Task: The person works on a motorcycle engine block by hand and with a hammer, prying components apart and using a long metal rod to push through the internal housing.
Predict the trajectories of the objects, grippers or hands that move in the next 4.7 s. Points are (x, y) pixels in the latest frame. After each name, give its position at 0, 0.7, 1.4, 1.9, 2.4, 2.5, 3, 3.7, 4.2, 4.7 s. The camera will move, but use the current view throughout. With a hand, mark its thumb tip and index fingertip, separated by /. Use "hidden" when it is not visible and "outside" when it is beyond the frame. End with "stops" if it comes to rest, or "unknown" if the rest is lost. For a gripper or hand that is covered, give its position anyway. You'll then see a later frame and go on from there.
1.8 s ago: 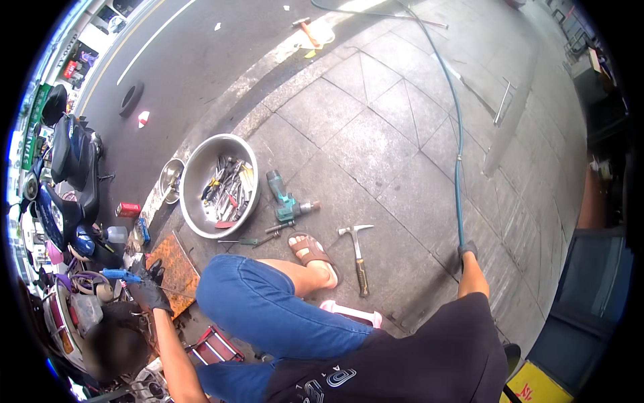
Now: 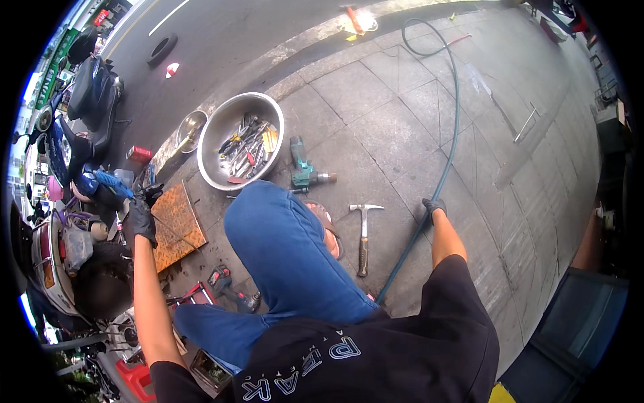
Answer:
blue air blow gun with long metal nozzle: (119, 186) (137, 183) (142, 166) (124, 199) (154, 146) (167, 143) (230, 154) (244, 188) (171, 170) (138, 255)
teal air hose: (445, 176) (397, 212) (477, 176) (507, 234) (507, 234) (507, 234) (507, 234) (433, 145) (395, 235) (179, 356)
red tire inflator wand: (458, 40) (450, 39) (435, 111) (435, 112) (435, 113) (435, 113) (435, 113) (413, 103) (205, 130) (158, 268)
left hand: (140, 189)/(146, 182) (153, 174)/(158, 165) (151, 180)/(158, 176) (135, 222)/(135, 218) (165, 166)/(174, 163) (174, 163)/(182, 167) (228, 170)/(227, 165) (244, 206)/(238, 206) (185, 190)/(179, 179) (152, 265)/(155, 261)
right hand: (426, 200)/(434, 204) (411, 308)/(409, 302) (479, 203)/(483, 199) (467, 277)/(479, 274) (453, 287)/(473, 291) (451, 282)/(472, 286) (464, 190)/(475, 181) (426, 149)/(426, 148) (305, 118)/(298, 113) (185, 220)/(176, 218)

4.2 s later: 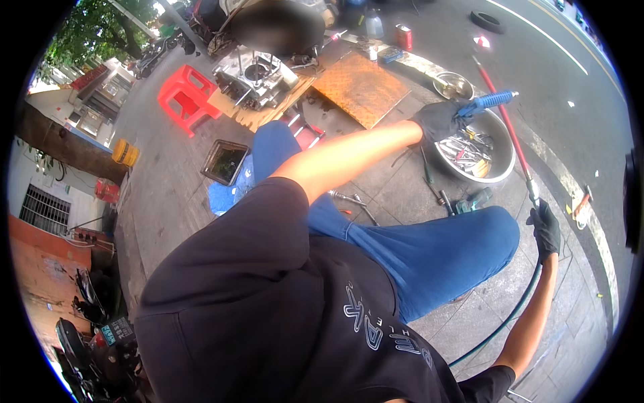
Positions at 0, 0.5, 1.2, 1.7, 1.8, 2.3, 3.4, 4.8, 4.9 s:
blue air blow gun with long metal nozzle: (479, 104) (378, 72) (339, 135) (338, 144) (344, 144) (365, 145) (321, 132) (337, 148) (331, 138)
teal air hose: (515, 310) (392, 152) (391, 140) (366, 142) (354, 167) (359, 172) (302, 116) (289, 146) (285, 142)
red tire inflator wand: (508, 126) (383, 98) (322, 143) (304, 146) (310, 149) (324, 149) (304, 186) (318, 196) (318, 196)
left hand: (471, 122)/(469, 110) (376, 89)/(374, 91) (338, 143)/(337, 140) (341, 142)/(341, 140) (344, 148)/(344, 147) (352, 157)/(354, 158) (304, 141)/(317, 135) (321, 153)/(324, 147) (315, 146)/(322, 133)
right hand: (531, 210)/(531, 201) (437, 121)/(431, 110) (352, 145)/(357, 141) (352, 147)/(362, 150) (354, 153)/(364, 153) (364, 161)/(378, 173) (366, 135)/(370, 130) (333, 159)/(335, 136) (331, 151)/(335, 136)

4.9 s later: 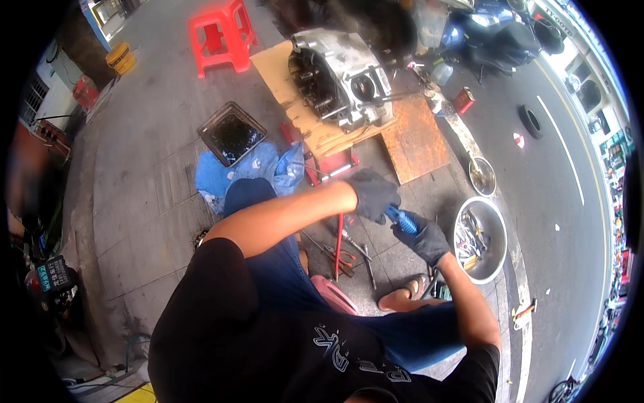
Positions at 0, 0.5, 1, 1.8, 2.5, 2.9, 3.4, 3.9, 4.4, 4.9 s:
blue air blow gun with long metal nozzle: (399, 218) (386, 219) (408, 176) (390, 152) (356, 94) (371, 98) (382, 109) (390, 155) (402, 163) (454, 210)
teal air hose: (431, 286) (424, 287) (416, 298) (386, 267) (363, 226) (348, 226) (342, 253) (344, 320) (409, 292) (381, 283)
silver engine block with long studs: (340, 79) (340, 79) (337, 78) (329, 79) (318, 71) (321, 74) (322, 73) (323, 75) (336, 79) (331, 85)
left hand: (381, 218)/(391, 204) (299, 93)/(341, 101) (291, 75)/(315, 74) (337, 103)/(345, 95) (346, 106)/(348, 100) (347, 105)/(351, 97) (349, 109)/(353, 97) (328, 95)/(335, 89) (308, 96)/(318, 88) (252, 73)/(268, 68)
right hand: (397, 234)/(402, 214) (385, 232)/(385, 217) (403, 186)/(414, 167) (378, 163)/(379, 158) (347, 101)/(357, 104) (352, 104)/(363, 105) (369, 119)/(379, 122) (384, 166)/(392, 161) (398, 173)/(402, 164) (442, 209)/(442, 191)

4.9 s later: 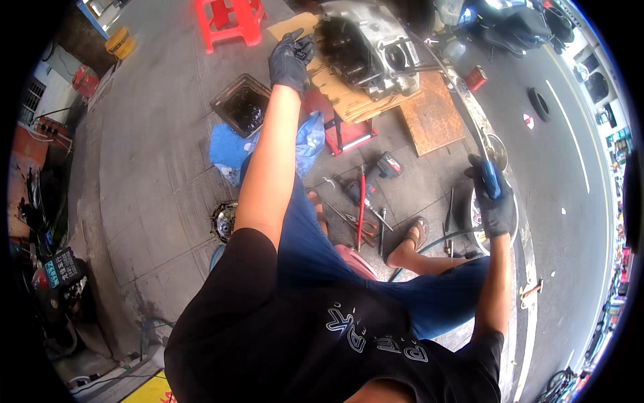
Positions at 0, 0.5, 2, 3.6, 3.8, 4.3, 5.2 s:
blue air blow gun with long metal nozzle: (489, 178) (507, 312) hidden hidden hidden hidden hidden
teal air hose: (443, 240) (465, 342) hidden (485, 281) stops
silver engine block with long studs: (367, 48) (367, 48) (367, 48) (389, 61) (389, 59) (383, 56) (357, 43)
left hand: (286, 34)/(301, 31) (256, 37)/(272, 31) (306, 146)/(302, 154) (417, 26)/(410, 17) (433, 30)/(426, 24) (417, 22)/(416, 18) outside
right hand: (478, 177)/(479, 159) (499, 307)/(503, 306) (496, 300)/(495, 299) (454, 132)/(447, 134) (459, 135)/(452, 137) (452, 143)/(447, 145) (440, 151)/(436, 151)

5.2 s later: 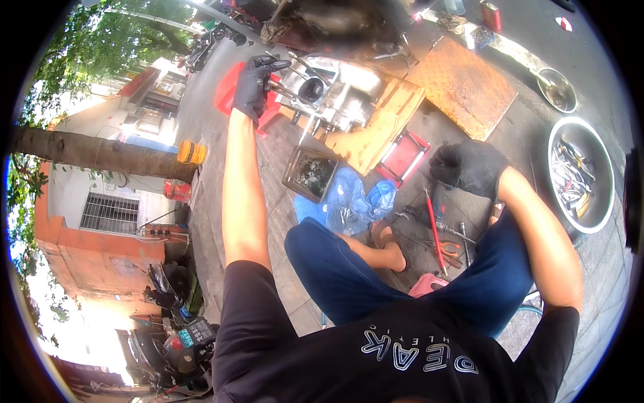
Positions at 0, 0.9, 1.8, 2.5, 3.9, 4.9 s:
silver engine block with long studs: (330, 96) (324, 92) (274, 100) (301, 90) (375, 76) (355, 79)
left hand: (272, 65)/(273, 57) (261, 44)/(265, 43) (229, 57)/(232, 59) (254, 42)/(258, 39) (294, 25)/(301, 20) (287, 39)/(296, 33)
right hand: (439, 173)/(444, 168) (443, 184)/(450, 180) (268, 217)/(258, 217) (375, 213)/(367, 210) (442, 247)/(451, 247) (450, 242)/(455, 242)

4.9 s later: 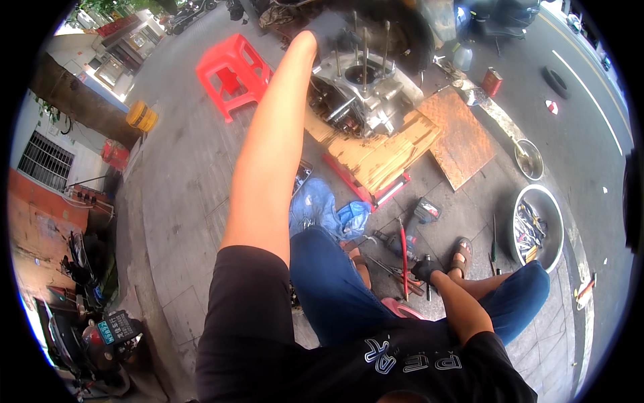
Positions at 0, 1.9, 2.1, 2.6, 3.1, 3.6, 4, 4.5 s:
silver engine block with long studs: (362, 96) hidden hidden (369, 91) (316, 87) (368, 112) (380, 109) (387, 125)
right hand: (413, 271)/(416, 271) (427, 253)/(422, 255) (413, 269)/(412, 268) (491, 170)/(487, 167) (478, 325)/(476, 328) (456, 322)/(449, 323) (460, 320)/(453, 322) (468, 322)/(465, 321)

